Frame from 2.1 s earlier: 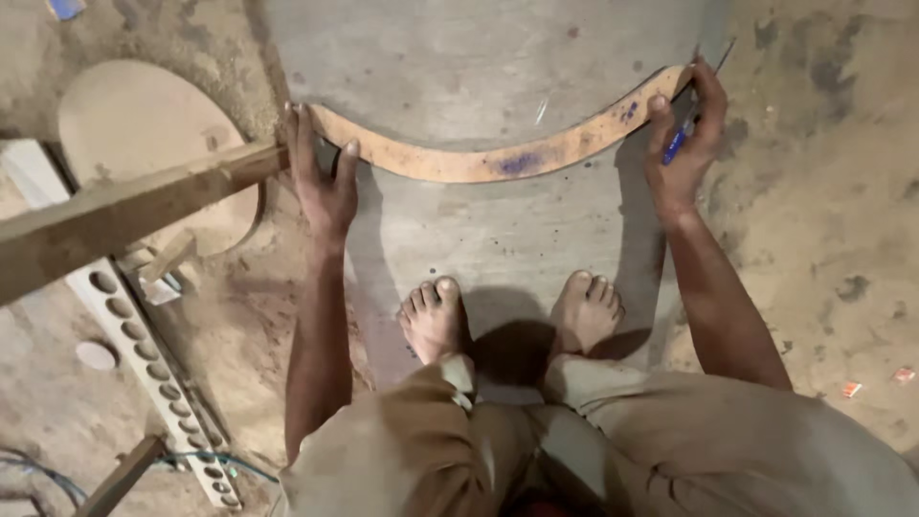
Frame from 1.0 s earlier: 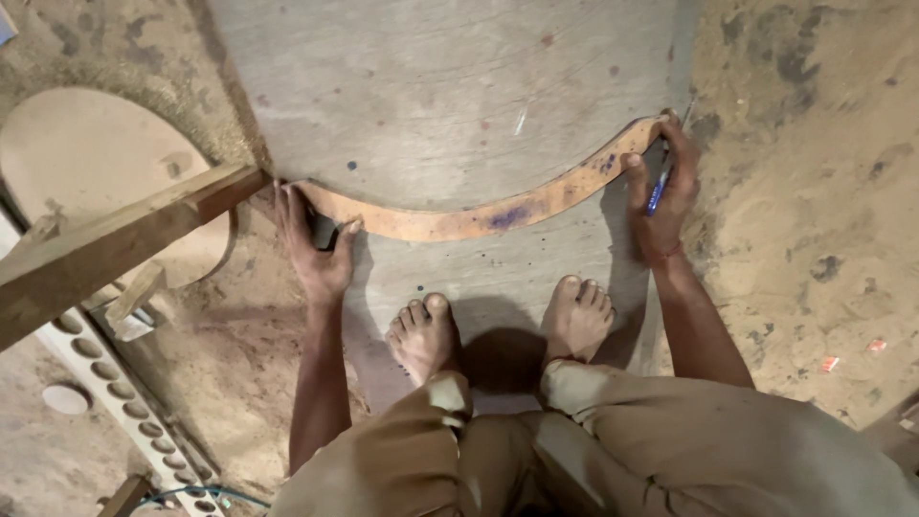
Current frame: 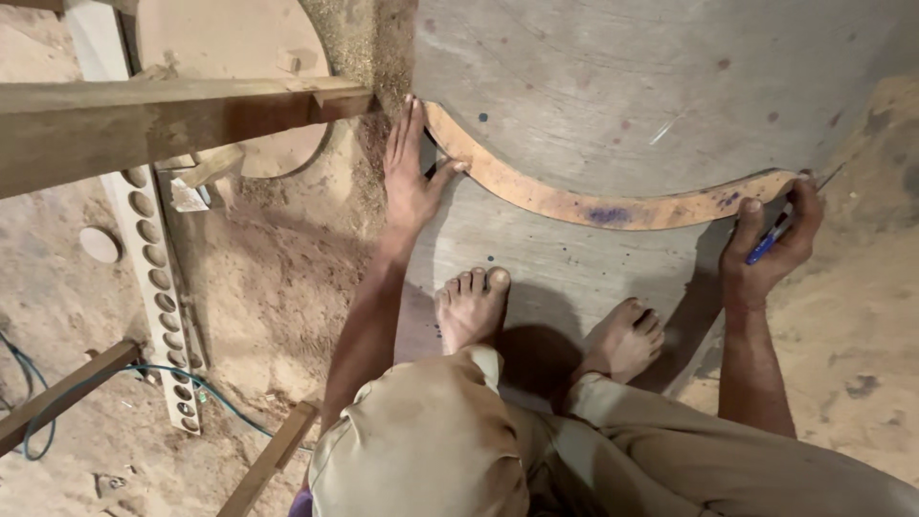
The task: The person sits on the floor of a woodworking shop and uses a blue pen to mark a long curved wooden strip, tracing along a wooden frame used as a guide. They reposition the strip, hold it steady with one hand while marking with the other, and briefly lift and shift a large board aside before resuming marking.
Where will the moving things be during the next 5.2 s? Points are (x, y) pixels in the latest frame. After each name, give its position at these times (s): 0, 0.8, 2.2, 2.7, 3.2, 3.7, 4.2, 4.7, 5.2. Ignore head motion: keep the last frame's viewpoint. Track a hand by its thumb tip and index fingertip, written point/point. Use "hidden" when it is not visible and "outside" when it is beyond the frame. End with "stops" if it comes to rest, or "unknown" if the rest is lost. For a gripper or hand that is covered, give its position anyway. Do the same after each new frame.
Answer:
curved wooden strip: (577, 208) (575, 215) (575, 208) (582, 219) (588, 231) (585, 229) (573, 227) stops
blue pen: (777, 230) (777, 240) (775, 230) (776, 245) (566, 145) (461, 111) (557, 193) (733, 197) (835, 169)
left hand: (468, 165)/(414, 103) (461, 168)/(409, 113) (557, 247)/(547, 191) (600, 289)/(602, 231) (590, 298)/(603, 234) (596, 300)/(604, 248) (591, 304)/(602, 251) (592, 302)/(598, 239) (582, 301)/(593, 243)
right hand: (754, 202)/(797, 185) (750, 210)/(796, 191) (744, 198)/(799, 180) (747, 214)/(802, 196) (528, 152)/(525, 136) (445, 120)/(444, 119) (540, 199)/(535, 191) (719, 212)/(707, 210) (792, 192)/(786, 180)

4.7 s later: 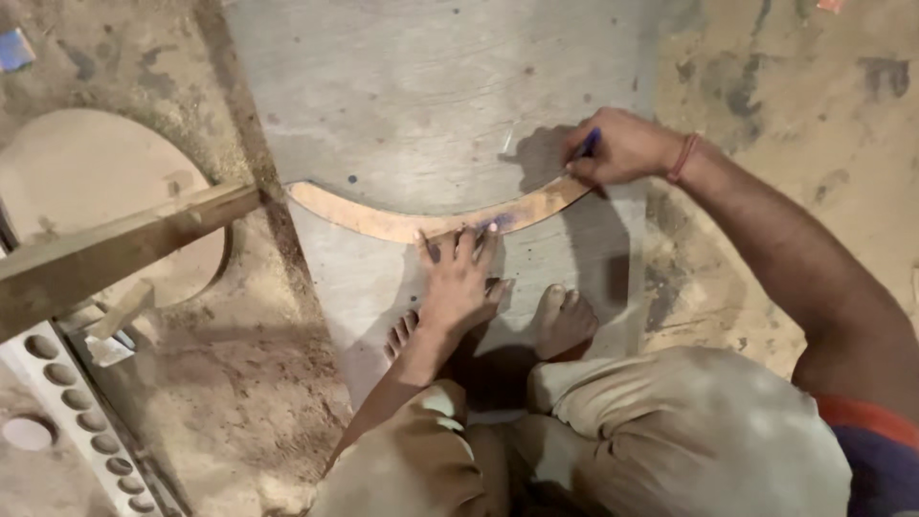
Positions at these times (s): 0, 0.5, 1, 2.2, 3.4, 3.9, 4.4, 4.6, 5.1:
curved wooden strip: (462, 225) (465, 229) (463, 230) (478, 223) (466, 228) (461, 232) (461, 233) (458, 234) (467, 264)
blue pen: (582, 151) (648, 101) (695, 166) (447, 307) (485, 295) (644, 211) (642, 173) (637, 177) (633, 217)
left hand: (509, 285)/(491, 227) (501, 288)/(488, 232) (455, 263)/(485, 228) (504, 223)/(462, 206) (500, 231)/(472, 216) (478, 228)/(488, 229) (331, 200)/(285, 171) (330, 215)/(274, 194) (348, 253)/(286, 225)
right hand: (576, 167)/(568, 169) (626, 131)/(619, 123) (667, 153)/(666, 145) (434, 304)/(437, 301) (481, 294)/(473, 279) (615, 201)/(609, 195) (621, 158)/(645, 128) (610, 163)/(639, 136) (610, 201)/(634, 172)

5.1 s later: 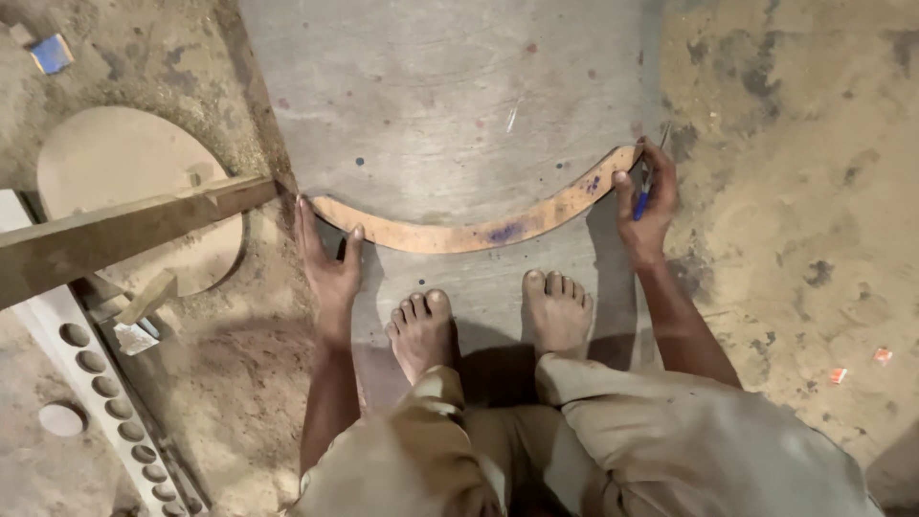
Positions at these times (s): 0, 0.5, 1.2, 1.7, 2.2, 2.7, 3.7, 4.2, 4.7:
left hand: (359, 228)/(300, 199) (372, 243)/(303, 211) (373, 241)/(303, 210) (374, 243)/(305, 211) (372, 244)/(303, 212) (371, 241)/(302, 211) (371, 241)/(304, 211) (489, 281)/(477, 238) (507, 294)/(495, 240)
right hand: (622, 171)/(647, 140) (620, 180)/(644, 148) (616, 177)/(638, 149) (616, 181)/(641, 152) (614, 181)/(643, 150) (612, 182)/(636, 152) (601, 186)/(637, 153) stops

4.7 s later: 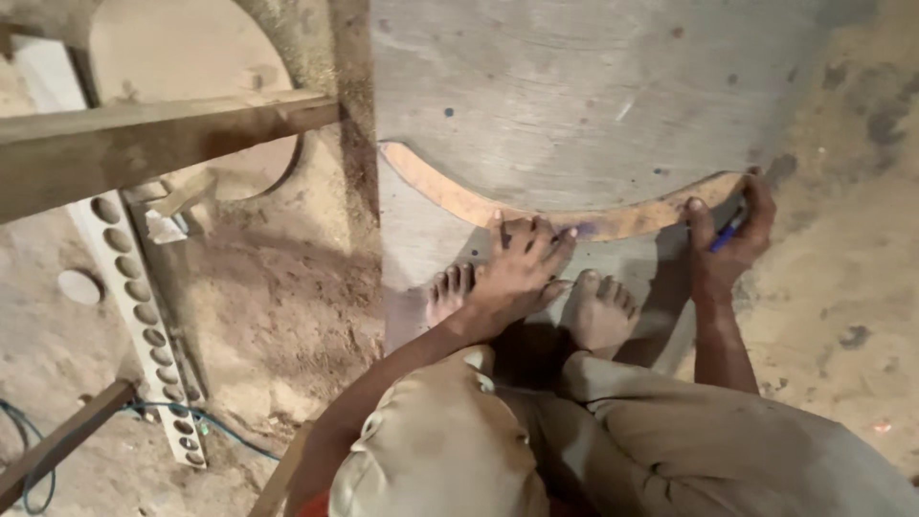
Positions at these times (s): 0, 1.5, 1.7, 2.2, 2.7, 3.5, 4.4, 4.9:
blue pen: (735, 223) (542, 206) (619, 207) (756, 157) (834, 146) (776, 235) (432, 230) (378, 205)
left hand: (563, 288)/(570, 231) (556, 282)/(558, 241) (555, 290)/(562, 233) (553, 292)/(562, 234) (544, 285)/(560, 230) (527, 209)/(593, 230) (562, 221)/(578, 222) (561, 223)/(574, 220)
right hand: (699, 201)/(752, 176) (537, 212)/(527, 205) (615, 215)/(602, 209) (737, 175)/(726, 170) (797, 166)/(792, 155) (762, 207)/(765, 198) (436, 252)/(421, 220) (383, 201)/(377, 177)

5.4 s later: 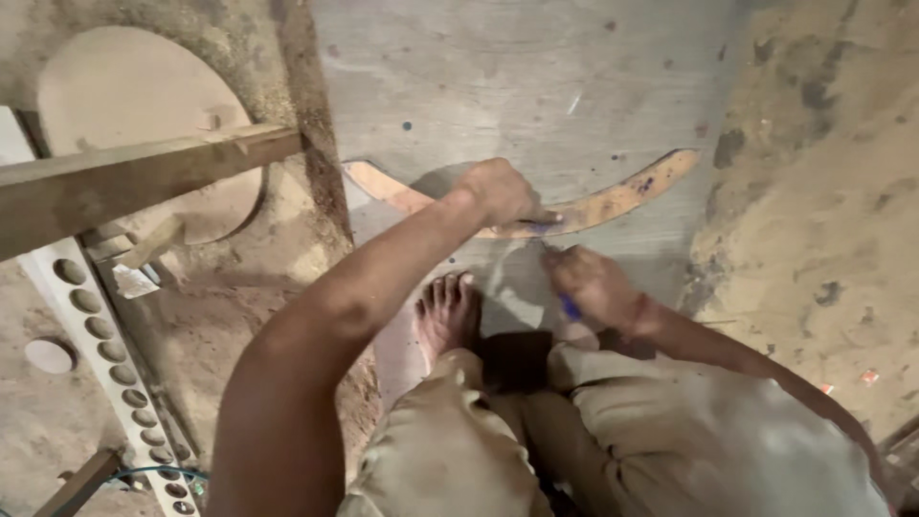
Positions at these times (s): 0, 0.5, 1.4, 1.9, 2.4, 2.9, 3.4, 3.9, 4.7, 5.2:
curved wooden strip: (514, 225) (514, 227) (515, 258) stops
blue pen: (560, 284) (721, 224) (692, 232) (687, 240) (688, 234) (687, 237) (687, 234) (682, 233) (684, 233) (600, 238)
left hand: (528, 221)/(544, 223) (516, 217)/(545, 223) (391, 221)/(345, 186) (398, 239)/(348, 207) (398, 236)/(343, 201) (400, 236)/(344, 204) (397, 237)/(343, 203) (398, 235)/(346, 204) (527, 315)/(531, 262) (524, 313)/(529, 263)
right hand: (558, 283)/(544, 258) (702, 209)/(695, 196) (669, 212)/(699, 186) (671, 217)/(696, 194) (669, 212)/(696, 191) (668, 216)/(696, 193) (666, 215)/(693, 192) (662, 213)/(691, 191) (664, 215)/(693, 194) (578, 219)/(571, 193)

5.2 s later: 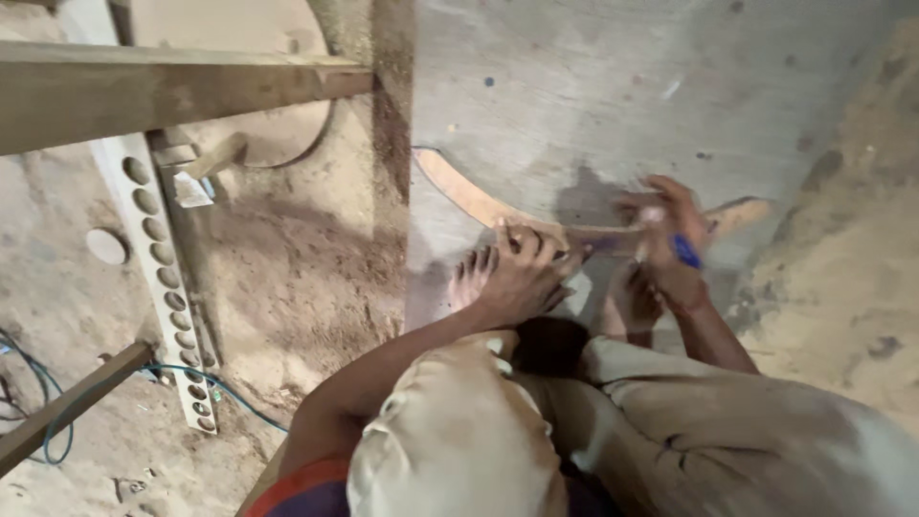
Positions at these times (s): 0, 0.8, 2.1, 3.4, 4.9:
blue pen: (671, 234) (452, 145) (828, 180) (790, 271) (414, 223)
left hand: (567, 295)/(584, 247) (562, 280)/(585, 243) (555, 293)/(581, 248) (564, 223)/(618, 244) (596, 237)/(605, 235)
right hand: (653, 210)/(651, 181) (451, 145)/(443, 149) (803, 197)/(787, 187) (787, 256)/(789, 238) (400, 254)/(413, 200)

